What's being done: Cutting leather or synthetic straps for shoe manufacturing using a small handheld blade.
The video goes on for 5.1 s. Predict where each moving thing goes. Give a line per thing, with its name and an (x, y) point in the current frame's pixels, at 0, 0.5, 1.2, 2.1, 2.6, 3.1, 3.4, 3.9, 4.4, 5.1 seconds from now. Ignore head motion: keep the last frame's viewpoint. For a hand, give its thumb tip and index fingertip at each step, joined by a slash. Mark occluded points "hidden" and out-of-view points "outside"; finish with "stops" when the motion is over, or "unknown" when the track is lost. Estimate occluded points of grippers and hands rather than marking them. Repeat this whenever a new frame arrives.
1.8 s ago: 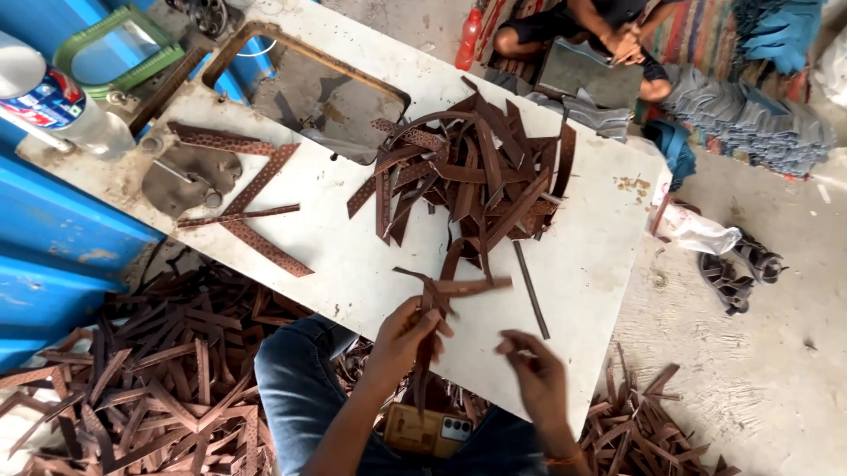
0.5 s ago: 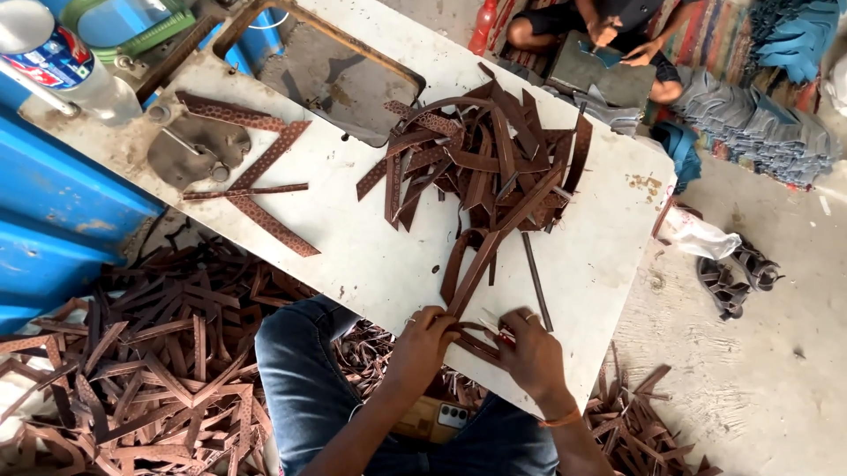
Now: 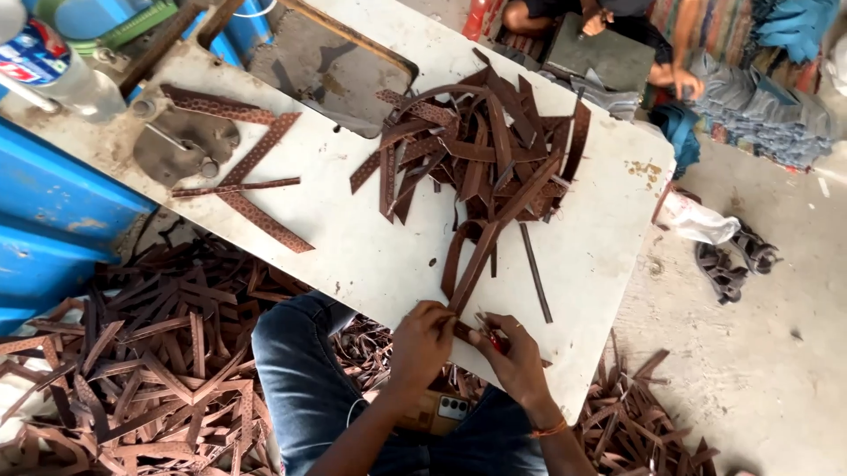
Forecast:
small red-handled thread snips: (492, 337) (484, 337) (472, 331) (478, 333) (468, 325) (467, 323) (471, 328) (465, 324) stops
left hand: (452, 324)/(452, 318) (447, 318)/(445, 316) (449, 326)/(447, 318) (443, 313)/(439, 313) (444, 315)/(441, 315) (440, 323)/(438, 314) (439, 314)/(436, 312) (447, 327)/(440, 323) (439, 322)/(435, 318) (435, 321)/(433, 315)

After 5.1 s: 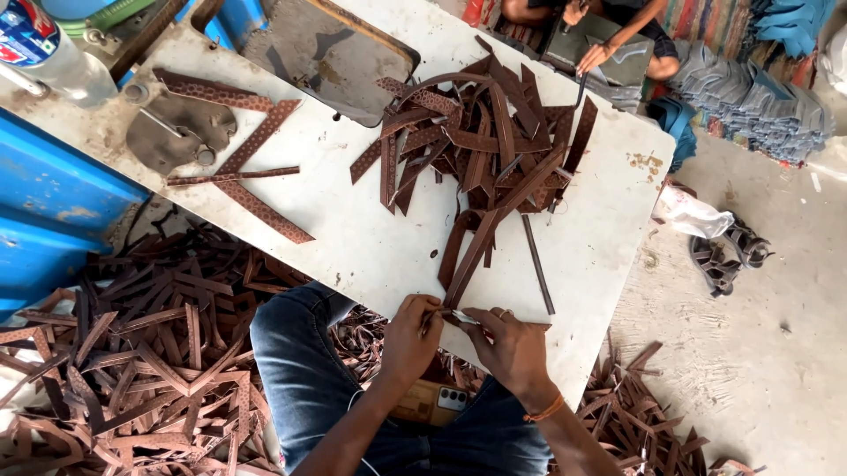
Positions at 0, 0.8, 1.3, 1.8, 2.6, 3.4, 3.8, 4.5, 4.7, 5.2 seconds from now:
small red-handled thread snips: (467, 319) (466, 317) (468, 324) (461, 318) (454, 311) (454, 315) (488, 324) (514, 241) (506, 233) (512, 252)
brown V-shaped sandal strap: (447, 309) (449, 300) (449, 303) (444, 305) (443, 305) (442, 307) (445, 307) (272, 362) (258, 364) (282, 355)
brown V-shaped sandal strap: (523, 188) (523, 188) (523, 188) (523, 188) (523, 188) (523, 188) (523, 188) (523, 188) (523, 188) (505, 210)
left hand: (437, 314)/(435, 307) (451, 313)/(445, 302) (443, 323)/(442, 303) (436, 304)/(432, 302) (440, 313)/(433, 307) (427, 303)/(424, 302) (384, 308)/(387, 307) (404, 361)/(408, 358) (370, 344)/(375, 334) (294, 358)/(276, 332)
right hand: (467, 325)/(468, 311) (463, 321)/(463, 310) (455, 328)/(458, 302) (460, 322)/(464, 307) (455, 315)/(467, 313) (451, 318)/(463, 313) (461, 326)/(482, 298) (489, 238)/(509, 228) (486, 231)/(505, 226) (503, 218)/(504, 227)

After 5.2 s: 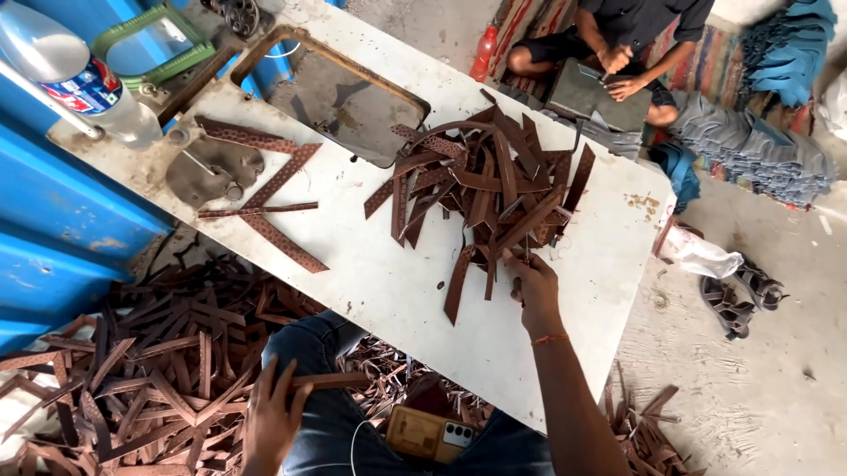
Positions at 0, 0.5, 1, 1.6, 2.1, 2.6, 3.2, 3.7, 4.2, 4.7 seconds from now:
small red-handled thread snips: (516, 284) (517, 330) (504, 380) (520, 348) (511, 364) (495, 351) (487, 347) (494, 348) (493, 353) (487, 343)
brown V-shaped sandal strap: (294, 383) (224, 381) hidden hidden hidden hidden hidden hidden hidden hidden
brown V-shaped sandal strap: (506, 243) (494, 277) (475, 336) (475, 337) (479, 333) stops
left hand: (305, 386)/(289, 360) (341, 428)/(353, 407) (475, 330)/(484, 304) (472, 348)/(469, 330) (469, 339)/(470, 334) (469, 335)/(468, 334) (468, 339)/(465, 333) (466, 332)/(467, 333) (463, 331)/(462, 331) (460, 329)/(459, 327)
right hand: (507, 251)/(509, 260) (511, 284)/(507, 285) (491, 378)/(481, 385) (507, 352)/(509, 344) (491, 358)/(498, 339) (492, 352)/(494, 340) stops

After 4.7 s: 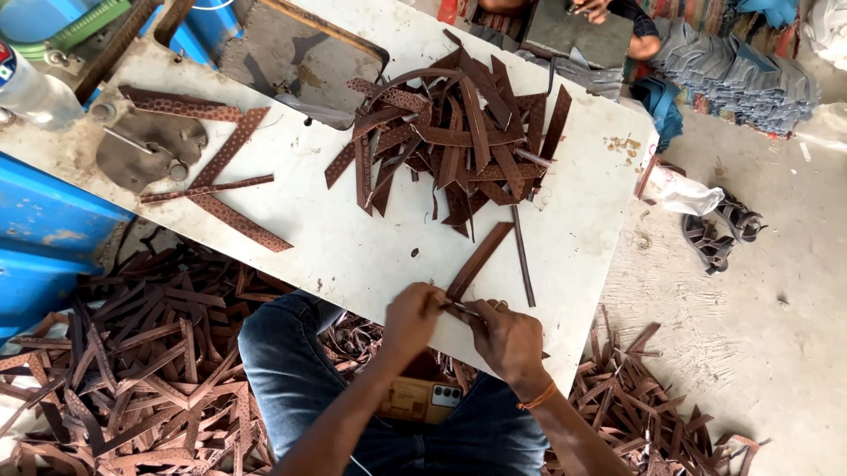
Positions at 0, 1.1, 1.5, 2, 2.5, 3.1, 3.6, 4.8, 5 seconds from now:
brown V-shaped sandal strap: (449, 301) (448, 301) (448, 299) (452, 300) (444, 304) (442, 302) (439, 304) (344, 332) (199, 379)
left hand: (440, 298)/(439, 296) (436, 298)/(438, 296) (451, 303)/(446, 299) (449, 306)/(445, 299) (438, 302)/(428, 305) (433, 299)/(425, 301) (421, 296)/(415, 298) (388, 359)/(395, 357) (384, 341)/(389, 332)
right hand: (468, 315)/(469, 308) (465, 314)/(465, 303) (459, 314)/(464, 307) (459, 317)/(463, 301) (458, 318)/(461, 307) (461, 317)/(461, 300) (454, 314)/(460, 303) (372, 366)/(369, 341) (409, 279)/(405, 265)

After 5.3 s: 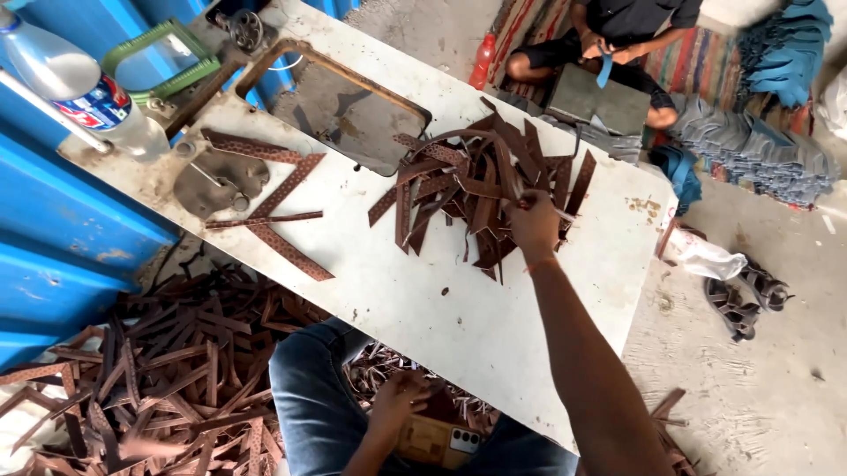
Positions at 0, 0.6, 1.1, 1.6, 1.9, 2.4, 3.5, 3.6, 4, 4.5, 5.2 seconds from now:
small red-handled thread snips: (525, 201) (569, 303) (505, 363) (493, 343) (508, 343) (481, 359) (481, 351) (490, 357) (475, 345) (482, 353) (476, 349)
brown V-shaped sandal strap: (508, 185) (457, 330) (458, 342) (452, 336) (448, 341) (453, 337) (455, 337) (456, 336) (454, 336) (450, 338) (448, 338)
left hand: (416, 380)/(421, 378) (464, 331)/(461, 323) (467, 343)/(458, 335) (451, 345)/(444, 330) (455, 350)/(447, 340) (455, 343)/(454, 335) (451, 345)/(449, 339) (448, 339)/(449, 339) (453, 341)/(449, 341) (445, 339)/(446, 337) (440, 337)/(440, 335)
right hand: (508, 198)/(523, 199) (556, 307)/(553, 304) (484, 369)/(483, 354) (488, 347)/(484, 325) (493, 343)/(493, 330) (467, 357)/(475, 351) (475, 354)/(480, 345) stops

